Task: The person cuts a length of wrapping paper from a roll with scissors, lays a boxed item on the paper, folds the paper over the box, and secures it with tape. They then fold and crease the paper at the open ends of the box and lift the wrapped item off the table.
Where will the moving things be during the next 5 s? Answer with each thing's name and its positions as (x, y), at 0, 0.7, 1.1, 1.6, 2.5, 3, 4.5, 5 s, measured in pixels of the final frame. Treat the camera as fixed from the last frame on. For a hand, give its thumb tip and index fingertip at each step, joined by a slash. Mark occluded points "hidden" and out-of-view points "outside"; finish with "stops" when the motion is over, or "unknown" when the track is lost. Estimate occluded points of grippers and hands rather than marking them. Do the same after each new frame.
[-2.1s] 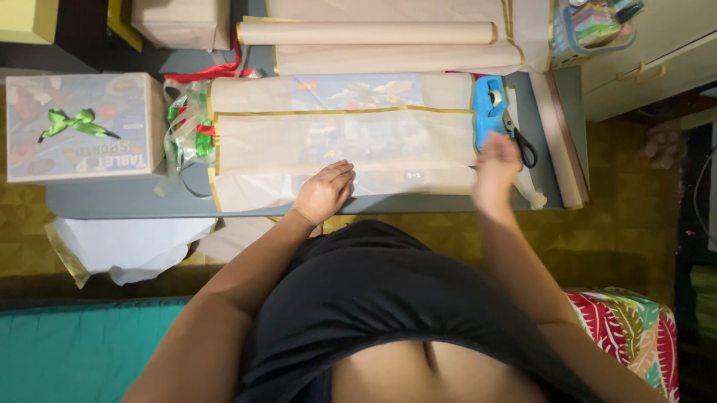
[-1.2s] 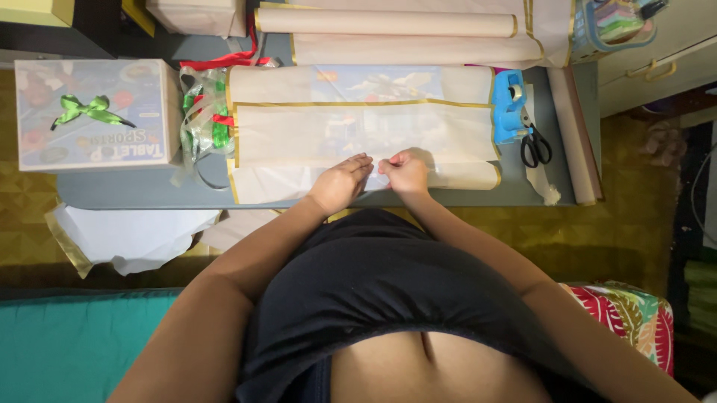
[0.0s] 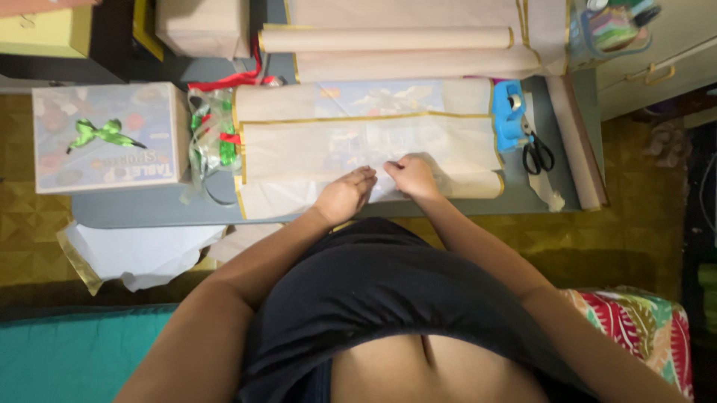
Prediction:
left hand: (367, 191)/(375, 179) (355, 169)/(341, 138) (343, 166)/(328, 135) (359, 155)/(345, 124) (351, 154)/(330, 123) (355, 152)/(310, 111) (338, 115)/(308, 83) (333, 115)/(308, 83)
right hand: (384, 164)/(392, 175) (380, 168)/(377, 148) (408, 151)/(411, 131) (380, 152)/(380, 127) (405, 139)/(415, 113) (407, 137)/(417, 111) (408, 143)/(418, 118) (409, 143)/(419, 117)

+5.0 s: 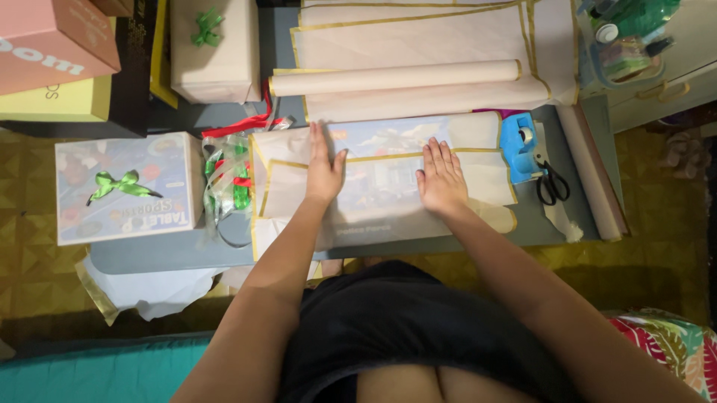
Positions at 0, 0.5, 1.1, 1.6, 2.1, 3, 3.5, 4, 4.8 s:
toy box in translucent gold-edged wrapping paper: (384, 179) (379, 178) (379, 176) (381, 175) (379, 179) (393, 125) stops
left hand: (342, 150)/(317, 120) (399, 202)/(391, 168) (390, 200)/(370, 164) (372, 165)/(343, 106) (357, 172)/(352, 120) (368, 171)/(322, 119) (366, 202)/(355, 145) (362, 193)/(362, 145) (366, 191)/(363, 147)
right hand: (419, 173)/(428, 147) (417, 169)/(426, 141) (424, 185)/(444, 159) (441, 218)/(432, 230) (412, 217)/(400, 219) (435, 123)/(457, 100) (399, 209)/(411, 157) (398, 194)/(412, 153) (375, 225)/(358, 209)

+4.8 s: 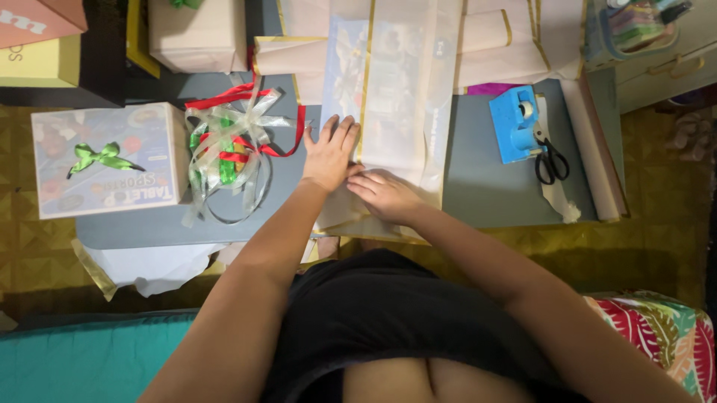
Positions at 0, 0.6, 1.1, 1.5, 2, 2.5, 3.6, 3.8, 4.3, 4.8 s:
left hand: (360, 169)/(356, 122) (335, 181)/(314, 161) (327, 188)/(316, 180) (322, 192)/(317, 197) (364, 174)/(334, 136) (378, 166)/(381, 149) (363, 164)/(378, 147) (365, 165)/(379, 145) (360, 162)/(378, 144) (358, 162)/(378, 141)
right hand: (368, 204)/(351, 187) (360, 198)/(350, 176) (347, 186)/(328, 171) (342, 166)/(325, 145) (388, 153)/(377, 141) (430, 171)/(412, 155) (408, 174)/(408, 144) (409, 174)/(408, 146) (409, 189)/(397, 180) (393, 207)/(381, 179)

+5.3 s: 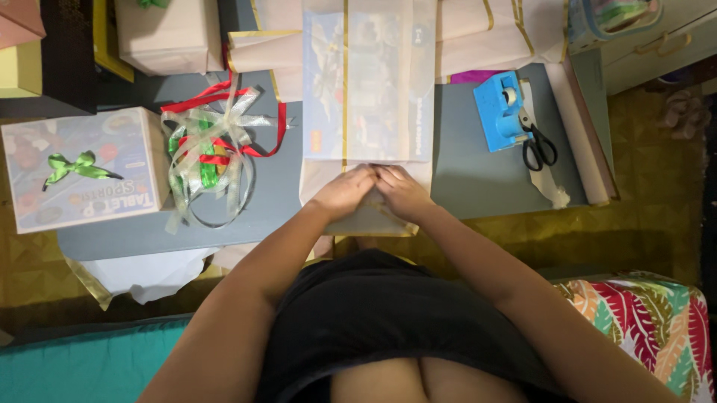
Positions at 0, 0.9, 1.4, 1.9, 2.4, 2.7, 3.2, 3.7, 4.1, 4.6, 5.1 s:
left hand: (364, 192)/(376, 180) (376, 187)/(408, 165) (373, 189)/(406, 168) (382, 202)/(413, 172) (378, 200)/(414, 171) (380, 193)/(406, 171) (377, 191)/(395, 165) (366, 196)/(383, 178) (354, 187)/(357, 166) stops
right hand: (381, 208)/(375, 177) (419, 172)/(431, 171) (419, 189)/(431, 182) (415, 206)/(430, 196) (413, 207)/(424, 210) (419, 207)/(426, 210) (420, 210)/(437, 197) (394, 188)/(377, 167) (388, 192)/(376, 166) (375, 192)/(359, 176) (373, 184)/(346, 161)

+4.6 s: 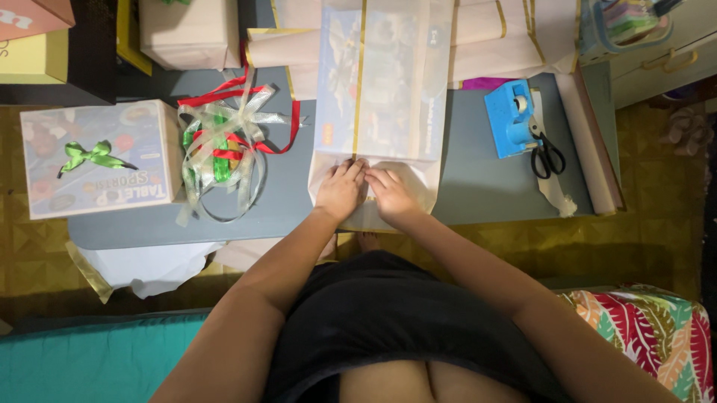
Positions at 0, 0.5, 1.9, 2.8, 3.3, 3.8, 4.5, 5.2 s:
left hand: (359, 188)/(364, 166) (362, 187)/(360, 167) (345, 192)/(335, 192) (336, 159)/(328, 157) (348, 152)/(342, 168) (369, 173)/(362, 174) (378, 179)/(358, 159) (356, 157)/(372, 132)
right hand: (382, 194)/(367, 177) (380, 185)/(354, 162) (371, 184)/(346, 163) (367, 187)/(353, 171) (377, 185)/(360, 165) (385, 178)/(369, 163) (388, 182)/(378, 167) (378, 182)/(385, 163)

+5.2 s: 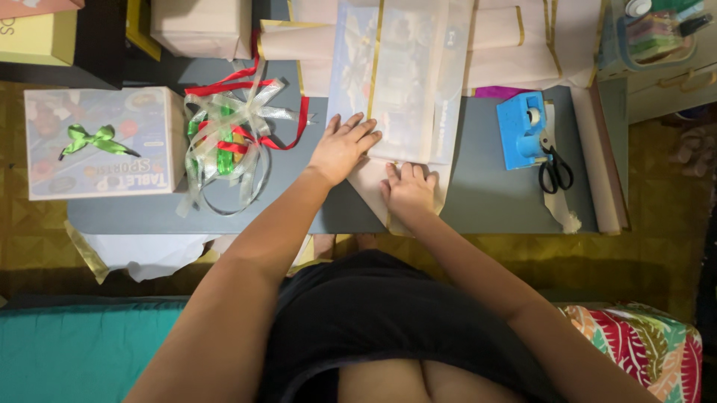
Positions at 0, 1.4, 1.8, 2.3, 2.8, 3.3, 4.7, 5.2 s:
left hand: (361, 157)/(379, 133) (371, 193)/(381, 169) (380, 195)/(394, 167) (385, 201)/(405, 185) (389, 203)/(411, 176) (376, 189)/(386, 170) (374, 183)/(362, 166) (376, 186)/(397, 164)
right hand: (382, 184)/(390, 165) (396, 191)/(390, 177) (437, 202)/(458, 195) (432, 203)/(435, 202) (413, 183)/(415, 185) (399, 166)/(403, 169) (389, 164)/(382, 158) (431, 166)/(423, 167)

